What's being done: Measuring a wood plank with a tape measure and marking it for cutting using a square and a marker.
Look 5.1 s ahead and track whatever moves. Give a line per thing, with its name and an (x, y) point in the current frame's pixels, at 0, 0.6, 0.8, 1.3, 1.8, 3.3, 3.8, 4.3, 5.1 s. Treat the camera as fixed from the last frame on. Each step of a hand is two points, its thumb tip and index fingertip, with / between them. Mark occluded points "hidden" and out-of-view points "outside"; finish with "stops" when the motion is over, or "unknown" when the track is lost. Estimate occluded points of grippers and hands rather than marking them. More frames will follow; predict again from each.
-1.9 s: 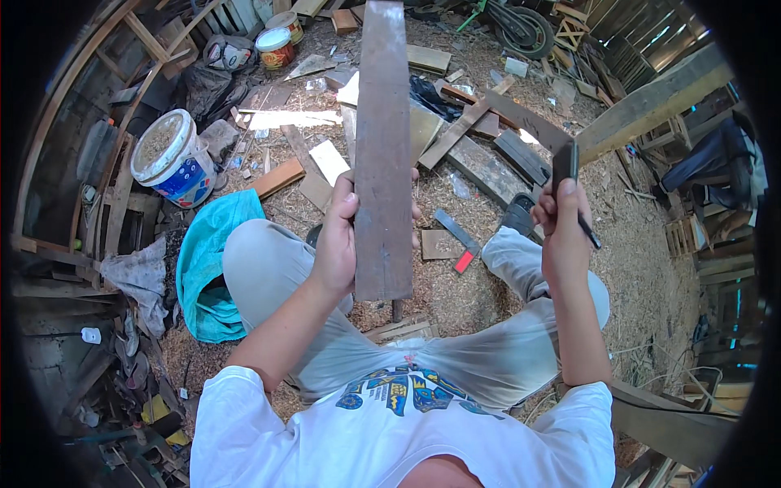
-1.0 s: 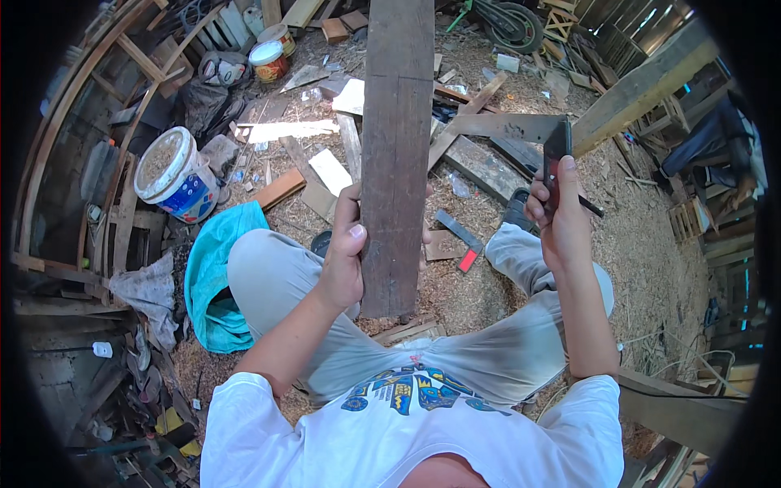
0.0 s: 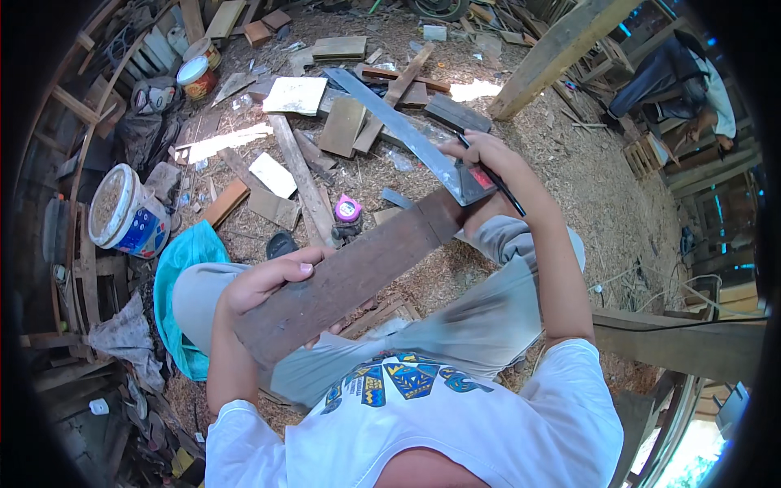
dark brown wood plank: (360, 268) (283, 168) (240, 174) (260, 203) (260, 177) (252, 187) (259, 178) (279, 184) (284, 243)
large steel try square: (421, 146) (388, 120) (293, 143) (183, 271) (185, 306) (201, 286) (209, 282) (240, 278) (372, 164)
black marker pen: (494, 178) (461, 185) (417, 200) (415, 242) (408, 292) (395, 281) (397, 270) (423, 258) hidden
left hand: (302, 259)/(349, 253) (242, 221)/(301, 178) (248, 201)/(302, 149) (206, 167)/(259, 142) (199, 180)/(252, 138) (173, 188)/(217, 125) (190, 181)/(235, 123) (204, 175)/(268, 133) (270, 225)/(289, 209)
right hand: (467, 223)/(471, 157) (402, 214)/(429, 155) (355, 220)/(383, 165) (398, 300)/(392, 228) (387, 340)/(385, 283) (374, 333)/(370, 276) (388, 323)/(372, 266) (404, 306)/(390, 248) (376, 214)/(382, 202)

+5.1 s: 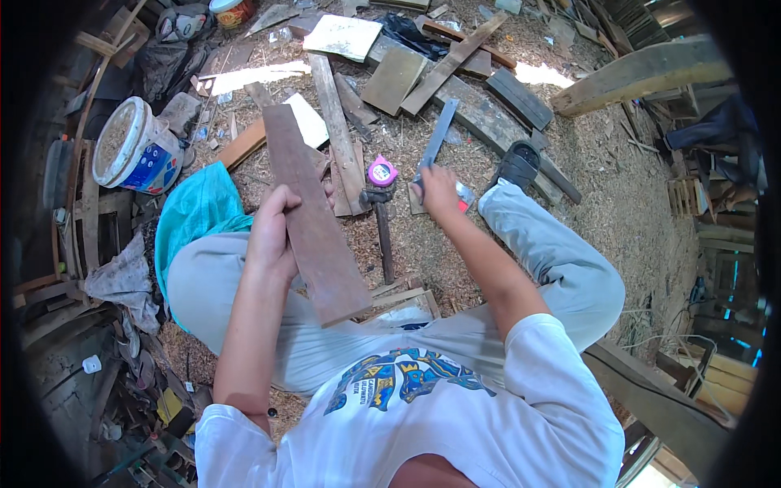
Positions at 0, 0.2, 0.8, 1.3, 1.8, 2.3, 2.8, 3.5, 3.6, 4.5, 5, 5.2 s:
dark brown wood plank: (311, 213) (302, 210) (297, 181) (335, 175) (388, 155) (376, 170) (318, 192) (316, 201) (308, 199) (322, 188) stops
large steel try square: (434, 144) (436, 161) stops
black marker pen: hidden hidden hidden (525, 141) (493, 207) (480, 207) (470, 215) (469, 221) (474, 224) (449, 249) stops
pink and teal tape measure: (382, 172) (380, 169) (390, 131) (447, 182) (553, 319) (530, 290) (430, 311) (421, 317) (410, 345) (385, 389) (395, 387) (394, 400)
left hand: (297, 192)/(322, 172) (292, 209)/(300, 176) (278, 213)/(290, 160) (339, 174)/(345, 146) (413, 186)/(388, 135) (406, 205)/(390, 175) (344, 204)/(342, 190) (322, 182)/(338, 192) (287, 164)/(330, 186) (281, 154)/(345, 160) (292, 157)/(344, 163) (303, 161)/(344, 165)
right hand: (414, 183)/(423, 172) (386, 188)/(394, 174) (390, 146)/(402, 127) (462, 157)/(458, 122) (445, 232)/(453, 178) (442, 235)/(449, 193) (445, 230)/(428, 209) (438, 234)/(432, 220) (441, 242)/(432, 229) (421, 284)/(421, 278) (424, 281)/(421, 273) (428, 283)/(419, 273)

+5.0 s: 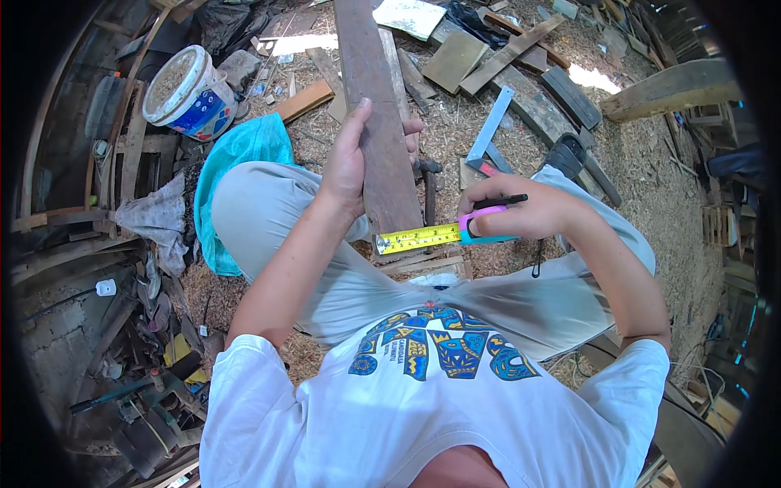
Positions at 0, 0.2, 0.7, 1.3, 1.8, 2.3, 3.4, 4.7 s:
dark brown wood plank: (381, 128) (382, 131) (389, 145) (441, 186) (435, 176) (434, 138) (450, 169) (459, 167)
black marker pen: (500, 201) (502, 202) (509, 214) (545, 291) (560, 280) (543, 200) (514, 187) (528, 188)
pink and teal tape measure: (483, 226) (484, 226) (492, 238) (523, 299) (530, 287) (521, 222) (505, 218) (519, 218)
left hand: (364, 95)/(408, 112) (372, 100)/(408, 115) (384, 130)/(409, 125) (440, 197)/(445, 175) (436, 179)/(437, 148) (441, 149)/(445, 140) (431, 192)/(445, 198) (457, 207)/(447, 190)
right hand: (474, 228)/(469, 225) (478, 229)/(468, 223) (480, 243)/(478, 238) (523, 312)/(517, 289) (528, 297)/(519, 272) (515, 212)/(511, 211) (493, 200)/(506, 203) (507, 204)/(511, 207)

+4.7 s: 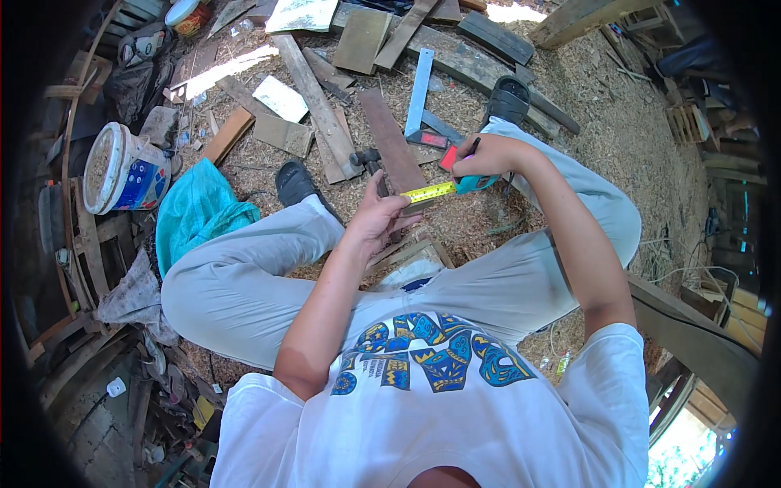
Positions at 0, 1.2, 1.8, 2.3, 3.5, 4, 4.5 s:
dark brown wood plank: (394, 149) (391, 148) (393, 148) (396, 156) (397, 175) stops
pink and teal tape measure: (472, 182) (465, 179) (471, 176) (467, 193) (461, 222) stops
left hand: (404, 191)/(391, 176) (412, 192)/(422, 183) (422, 186)/(425, 171) (409, 212)/(407, 181) (410, 248)/(431, 195) (409, 250)/(444, 213) (410, 252)/(456, 212)
right hand: (454, 172)/(461, 172) (449, 170)/(456, 162) (456, 166)/(461, 158) (456, 191)/(459, 180) (448, 226)/(454, 210) (469, 229)/(457, 211) (470, 225)/(456, 203)

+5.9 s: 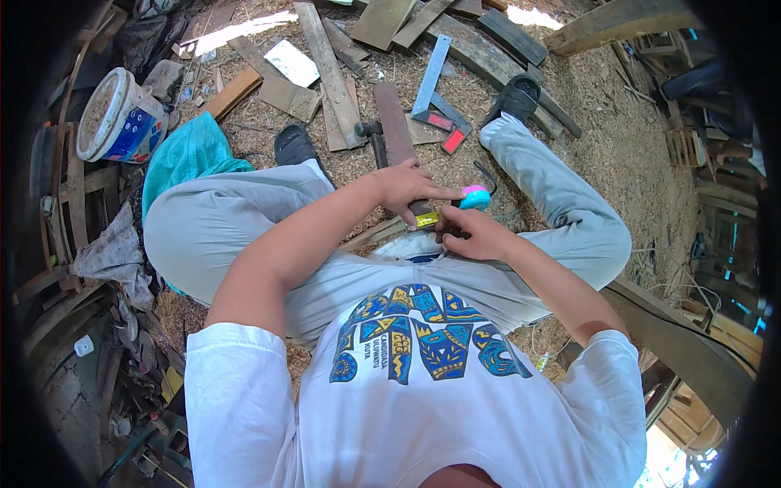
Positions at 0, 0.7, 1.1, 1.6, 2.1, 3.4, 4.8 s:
pink and teal tape measure: (473, 198) (474, 198) (473, 198) (473, 198) (473, 198) (476, 164) (470, 162)
left hand: (409, 228)/(462, 194) (408, 228)/(462, 194) (407, 229)/(461, 194) (407, 226)/(464, 194) (407, 228)/(462, 193) (366, 101)/(360, 104) (455, 173)/(458, 154)
right hand: (444, 239)/(444, 228) (446, 236)/(445, 225) (444, 236)/(444, 226) (445, 237)/(444, 226) (446, 243)/(445, 232) (468, 178)/(482, 162) (486, 136)/(467, 151)

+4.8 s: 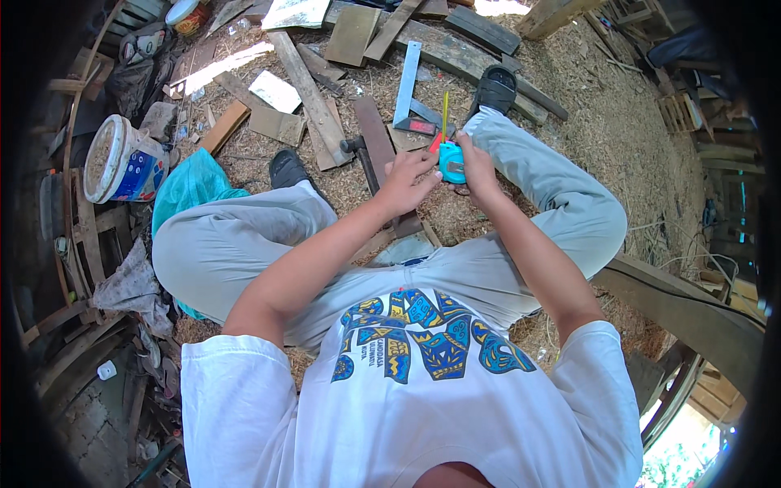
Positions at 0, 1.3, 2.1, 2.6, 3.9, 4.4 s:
large steel try square: (405, 90) (408, 90) (393, 130) (375, 157) stops
black marker pen: hidden (422, 110) (458, 154) (420, 182) stops
pink and teal tape measure: (453, 162) (408, 162) stops
left hand: (439, 174)/(440, 156) (385, 183)/(411, 189) (371, 150)/(401, 157) (364, 159)/(389, 162) (383, 182)/(394, 183) (385, 180)/(377, 170)
right hand: (464, 134)/(449, 152) (419, 128)/(418, 119) (453, 160)/(436, 136) (434, 220)/(415, 192) (434, 224)/(417, 202) (436, 222)/(418, 202)

